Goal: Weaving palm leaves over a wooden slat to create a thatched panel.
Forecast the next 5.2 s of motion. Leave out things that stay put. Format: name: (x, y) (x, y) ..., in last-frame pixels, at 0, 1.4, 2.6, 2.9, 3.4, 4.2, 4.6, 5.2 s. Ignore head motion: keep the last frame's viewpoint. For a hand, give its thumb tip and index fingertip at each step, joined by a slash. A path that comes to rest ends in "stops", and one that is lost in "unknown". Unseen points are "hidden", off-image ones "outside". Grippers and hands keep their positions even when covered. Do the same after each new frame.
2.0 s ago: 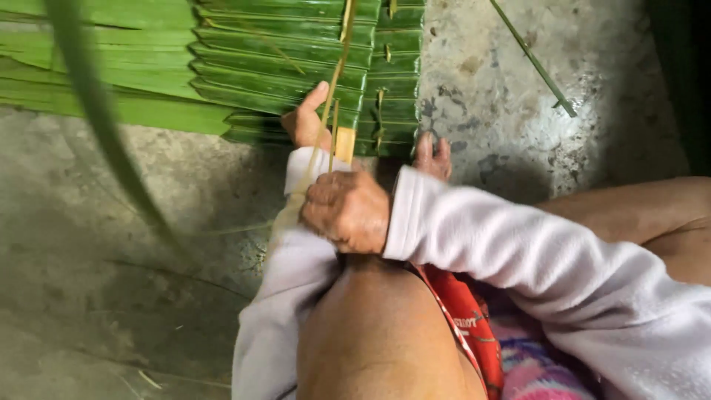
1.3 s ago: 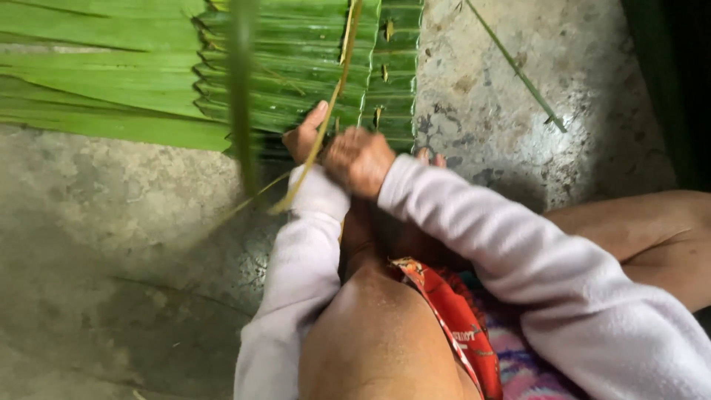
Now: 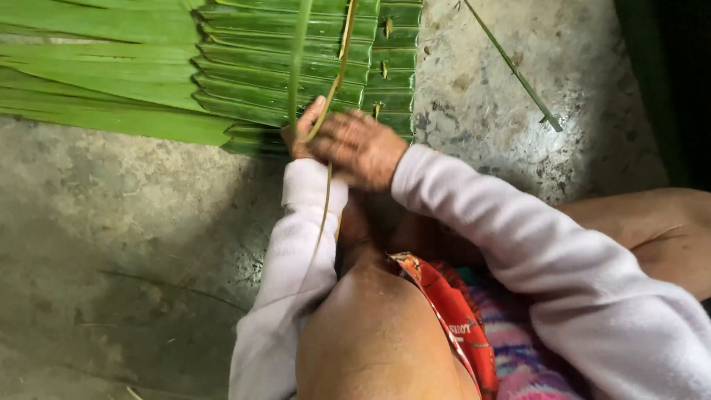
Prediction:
thatch panel on wooden slat: (287, 58) (293, 66) (294, 71) (293, 64) (295, 66) (296, 66) (296, 67) (288, 68)
long thin stitching strip: (297, 67) (262, 290) (224, 241) (189, 290) (284, 278) (251, 184) (264, 258) (271, 114)
left hand: (306, 119)/(322, 108) (323, 103)/(310, 108) (326, 98)/(304, 107) (331, 93)/(314, 103) (317, 97)/(323, 113) (333, 105)/(316, 111) (338, 108)/(329, 116) (333, 93)/(312, 99)
right hand: (323, 185)/(308, 145) (323, 198)/(328, 200) (388, 171)/(403, 174) (352, 217)/(362, 209) (322, 166)/(318, 154) (320, 220)/(339, 228) (324, 177)/(332, 177) (313, 183)/(327, 210)

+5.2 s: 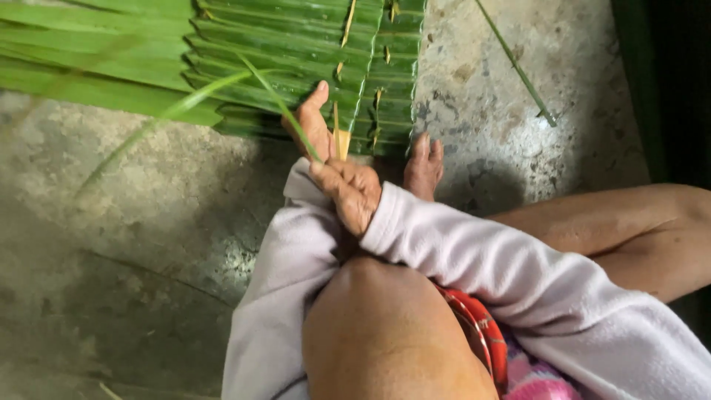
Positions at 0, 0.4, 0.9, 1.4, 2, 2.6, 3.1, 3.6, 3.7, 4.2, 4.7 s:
thatch panel on wooden slat: (283, 50) (285, 54) (282, 23) outside outside (274, 23) (241, 34) (225, 28) (225, 20) (222, 14) (224, 21)
long thin stitching strip: (272, 94) (262, 92) (249, 150) (230, 120) (268, 200) (246, 296) stops
left hand: (331, 79)/(307, 84) (328, 82)/(308, 90) (321, 71)/(291, 87) (331, 68)/(297, 91) (309, 41)/(282, 62) (310, 157)/(309, 148) (325, 172)/(320, 163) (328, 179)/(328, 172) (327, 182)/(329, 175) (330, 179)/(331, 168) (340, 168)/(341, 159)
right hand: (311, 171)/(324, 200) (313, 181)/(327, 208) (418, 130)/(427, 140) (312, 197)/(329, 217) (352, 197)/(345, 162) (634, 79)/(664, 35) (656, 87)/(686, 41) (657, 75)/(680, 66) (658, 76)/(676, 68) (660, 77)/(663, 61) (592, 97)/(622, 51)

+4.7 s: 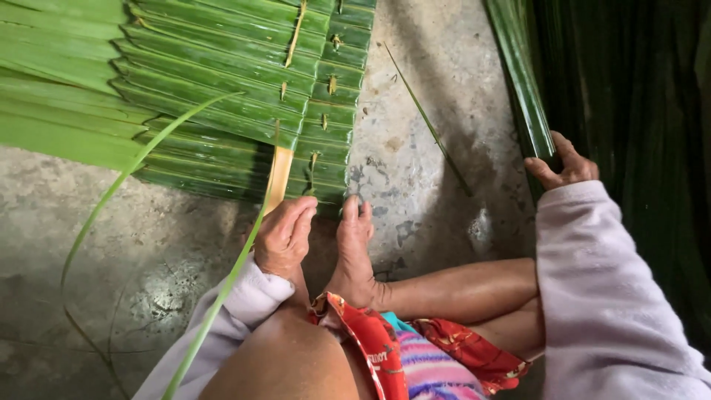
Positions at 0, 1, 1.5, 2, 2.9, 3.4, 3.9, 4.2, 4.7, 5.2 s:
thatch panel on wooden slat: (222, 64) (217, 108) stops
glossy green palm leaf: (524, 83) (426, 193) (370, 203) (385, 203) (389, 200) (378, 206) (359, 228) (357, 224) (361, 223) (362, 217)
blemished green palm leaf: hidden hidden hidden (332, 184) (306, 190) (305, 186) (407, 188) (450, 164) (446, 148) (446, 148)
green palm leaf: hidden hidden hidden hidden hidden hidden hidden hidden (553, 96) (524, 100)
left hand: (310, 209)/(313, 200) (326, 216)/(330, 200) (299, 184)/(286, 167) (297, 189)/(281, 170) (294, 178)/(282, 174) (293, 170)/(275, 175) (248, 189)/(240, 189) (235, 184)/(237, 181) (249, 185)/(239, 179) (259, 185)/(248, 179)
right hand: (529, 166)/(550, 132) (524, 231)/(502, 188) (436, 234)/(420, 192) (465, 197)/(445, 174) (443, 190)/(440, 183) (408, 193)/(418, 185) (467, 215)/(473, 203) (494, 195)/(505, 179) (551, 151)/(565, 113) (553, 154)/(546, 123)

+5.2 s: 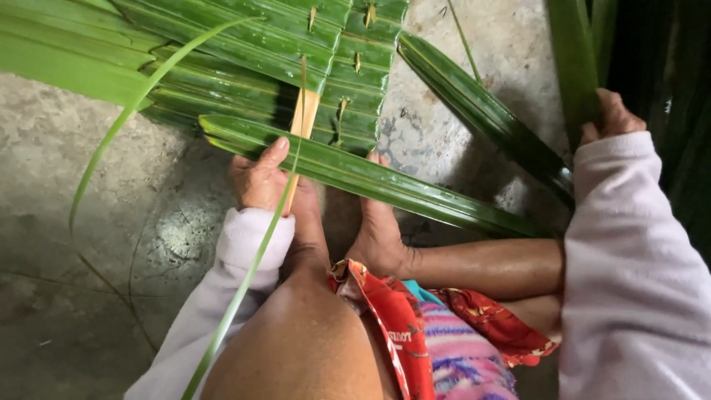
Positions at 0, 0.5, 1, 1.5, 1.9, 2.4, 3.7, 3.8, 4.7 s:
glossy green palm leaf: (389, 187) (414, 186) (387, 185) (393, 177) (389, 174) (384, 177) (357, 134) (352, 129) (346, 127)
green palm leaf: (575, 67) (430, 143) (374, 155) (383, 142) (381, 141) (376, 143) (354, 109) (347, 100) (340, 96)
left hand: (280, 145)/(268, 138) (314, 143)/(311, 130) (318, 140)/(309, 127) (322, 133)/(311, 144) (319, 127)/(307, 137) (312, 121)/(291, 137) (242, 96)/(225, 107) (234, 89)/(219, 94) (234, 73)/(230, 71)
right hand: (597, 130)/(596, 95) (514, 166)/(501, 147) (430, 192)/(425, 154) (431, 181)/(437, 164) (442, 189)/(441, 167) (423, 185)/(432, 171) (412, 134)/(409, 101) (408, 130)/(389, 95) (394, 127)/(369, 86)

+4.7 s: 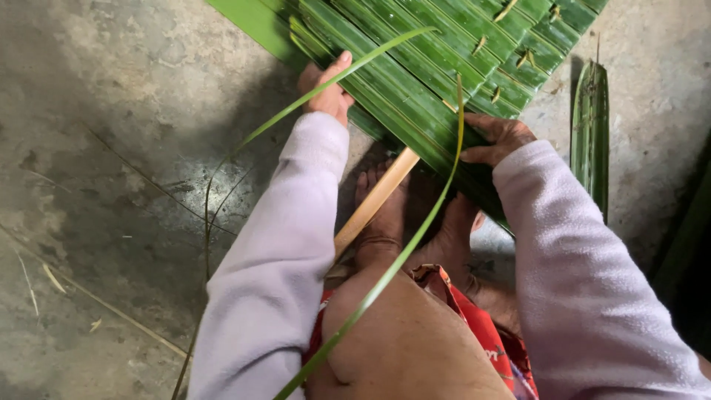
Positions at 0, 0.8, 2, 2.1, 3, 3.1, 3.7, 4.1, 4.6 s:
glossy green palm leaf: (428, 147) (422, 145) (427, 148) (425, 146) (417, 144) (419, 143) (422, 131) (390, 114) (376, 110)
green palm leaf: (433, 117) (432, 119) (438, 120) (436, 116) (433, 121) (436, 118) (432, 113) (402, 94) (389, 87)
left hand: (347, 61)/(342, 58) (403, 108)/(386, 108) (402, 104)/(381, 104) (402, 104)/(372, 102) (399, 113)/(372, 99) (402, 113)/(372, 97) (406, 110)/(384, 100) (420, 110)/(393, 108) (417, 127)/(385, 117)
right hand: (471, 162)/(461, 116) (457, 154)/(451, 109) (428, 168)/(448, 123) (428, 167)/(447, 124) (394, 162)/(450, 129) (397, 157)/(454, 131) (414, 128)/(445, 126) (418, 123)/(423, 131) (426, 110)/(420, 115)

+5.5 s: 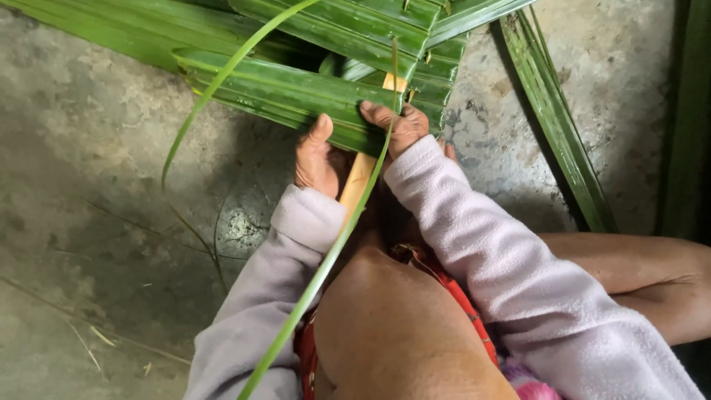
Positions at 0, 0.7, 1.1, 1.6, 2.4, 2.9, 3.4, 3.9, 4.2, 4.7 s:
glossy green palm leaf: (311, 114) (319, 122) (316, 127) (317, 125) (311, 129) (310, 131) (290, 147) (288, 130) stops
green palm leaf: (317, 89) (325, 93) (321, 98) (322, 99) (316, 100) (318, 99) (293, 100) stops
left hand: (322, 121)/(343, 113) (277, 101)/(268, 92) (253, 87)/(260, 75) (251, 84)/(244, 81) (257, 92)/(245, 95) (277, 90)/(258, 88) (297, 118)/(281, 115) (262, 107)/(260, 103) (318, 113)/(315, 104) (300, 105)/(288, 114)
right hand: (363, 107)/(376, 109) (371, 114)/(383, 117) (377, 117)/(388, 118) (376, 122)/(382, 116) (369, 120)/(382, 121) (374, 119)/(386, 122) (373, 123)/(384, 124) (363, 119)/(374, 119) (364, 115)/(376, 116) (362, 113)/(372, 119)

